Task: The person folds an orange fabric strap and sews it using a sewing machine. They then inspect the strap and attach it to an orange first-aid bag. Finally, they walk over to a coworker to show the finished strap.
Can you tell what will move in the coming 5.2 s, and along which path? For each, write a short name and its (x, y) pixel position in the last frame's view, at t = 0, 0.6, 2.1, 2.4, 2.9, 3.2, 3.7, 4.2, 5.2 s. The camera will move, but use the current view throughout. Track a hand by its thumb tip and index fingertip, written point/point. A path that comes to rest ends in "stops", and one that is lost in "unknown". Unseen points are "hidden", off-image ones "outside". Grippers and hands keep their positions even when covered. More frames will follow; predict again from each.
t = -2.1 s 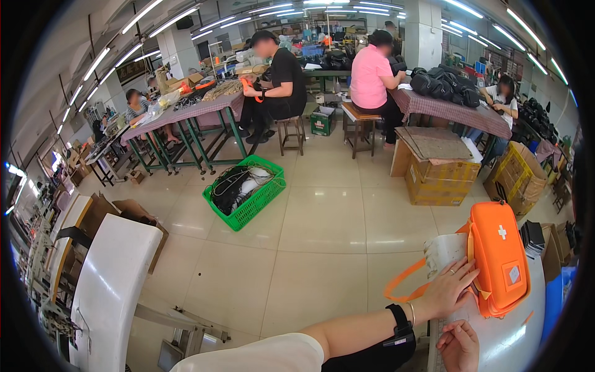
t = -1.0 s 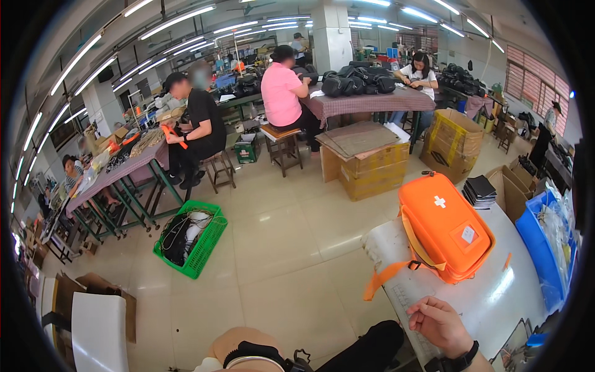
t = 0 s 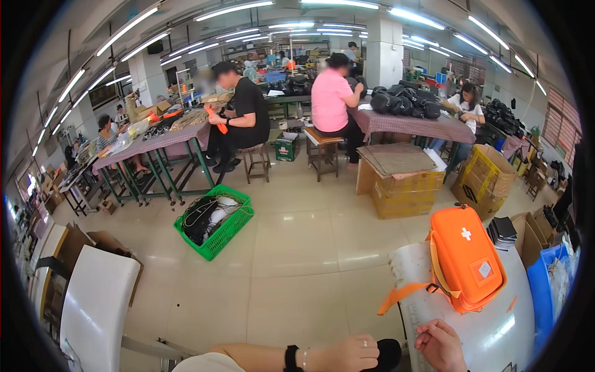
left hand: (368, 368)/(370, 366) outside outside outside outside outside stops
right hand: (433, 326)/(428, 326) (434, 326)/(429, 327) (436, 326)/(430, 328) (437, 325)/(429, 328) (437, 326)/(430, 328) (437, 326)/(429, 328) (441, 326)/(432, 326) (452, 292)/(456, 274) (447, 290)/(454, 271)

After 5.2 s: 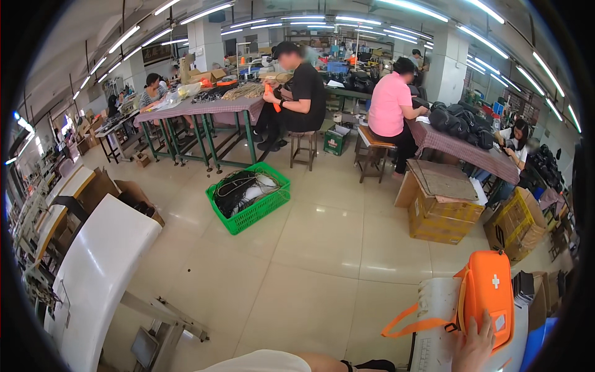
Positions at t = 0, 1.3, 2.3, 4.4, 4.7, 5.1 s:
left hand: outside outside outside outside outside (332, 349)/(335, 346)

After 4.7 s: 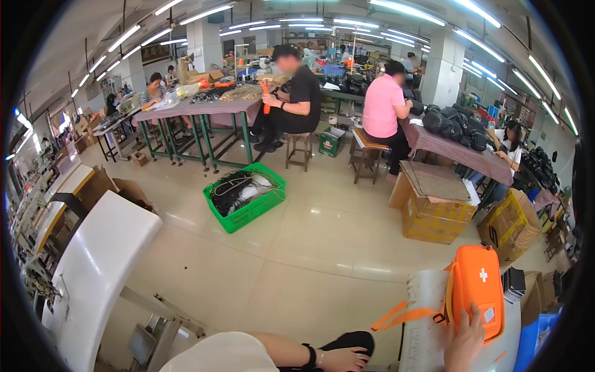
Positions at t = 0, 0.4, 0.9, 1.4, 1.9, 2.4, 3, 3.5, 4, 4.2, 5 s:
left hand: outside (324, 343)/(327, 340) (281, 279)/(279, 285) outside/(228, 369) (278, 350)/(286, 358) (276, 267)/(274, 273) (262, 255)/(259, 265) (235, 153)/(234, 155) (265, 105)/(266, 106) (260, 93)/(261, 94) (261, 94)/(261, 94)

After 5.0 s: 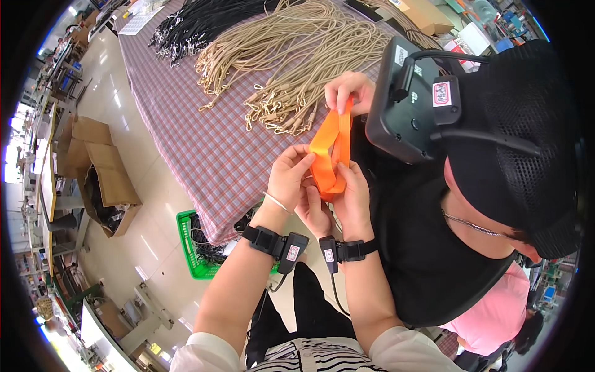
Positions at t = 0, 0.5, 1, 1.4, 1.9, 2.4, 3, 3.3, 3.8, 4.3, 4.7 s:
orange fabric strap: (332, 152) (334, 151) (338, 151) (334, 151) (336, 152) (331, 159) (334, 160) stops
left hand: (311, 155)/(313, 148) (317, 164)/(319, 150) (320, 167)/(321, 161) (325, 173)/(328, 168) (325, 184)/(325, 177) (332, 202)/(336, 187) (333, 205)/(338, 190) stops
right hand: (339, 165)/(337, 156) (339, 163)/(338, 159) (348, 168)/(344, 163) (345, 168)/(339, 166) (338, 171)/(336, 175) (348, 169)/(338, 166) (351, 169)/(343, 170) (353, 170)/(343, 171) (355, 170)/(344, 171) (346, 173)/(341, 173) (351, 174)/(342, 174)

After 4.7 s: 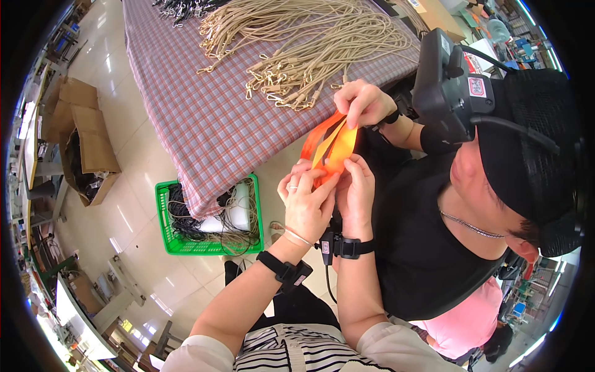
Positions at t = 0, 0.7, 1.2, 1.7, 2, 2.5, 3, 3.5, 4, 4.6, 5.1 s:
orange fabric strap: (332, 146) (329, 149) (327, 148) (335, 145) (335, 145) (333, 152) (326, 157) (316, 160) (309, 165) stops
left hand: (332, 191)/(337, 177) (331, 198)/(336, 182) (329, 201)/(334, 177) (323, 185)/(316, 165) (321, 170)/(318, 165) (317, 168)/(322, 171) (308, 172)/(314, 174) (303, 175)/(308, 176) (296, 181)/(303, 183) (304, 188)/(307, 189) (305, 191)/(311, 191)
right hand: (351, 159)/(342, 157) (350, 161)/(342, 159) (352, 161)/(343, 159) (345, 163)/(337, 161) (345, 162)/(337, 161) (361, 162)/(353, 160) (348, 159)/(347, 157) (347, 160)/(344, 158) (330, 170)/(327, 170) (319, 178)/(321, 173) (320, 178)/(328, 170)

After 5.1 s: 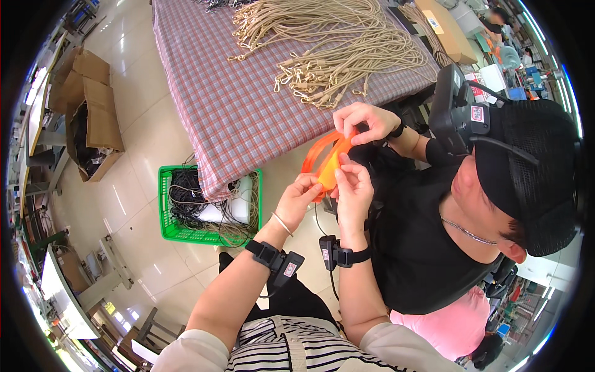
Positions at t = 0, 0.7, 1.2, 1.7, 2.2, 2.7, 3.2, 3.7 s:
orange fabric strap: (328, 163) (332, 165) (330, 163) (342, 163) (339, 162) (339, 164) (324, 183) (250, 290)
left hand: (319, 184)/(324, 185) (327, 193)/(327, 187) (326, 200)/(328, 177) (328, 193)/(327, 182) (331, 190)/(329, 186) (326, 191)/(326, 184) (315, 212)/(316, 209) (233, 304)/(254, 300)
right hand: (335, 174)/(343, 167) (345, 171)/(348, 168) (347, 172)/(343, 170) (346, 178)/(345, 163) (346, 176)/(347, 157) (344, 176)/(340, 174) (330, 194)/(330, 194) (270, 295)/(268, 290)

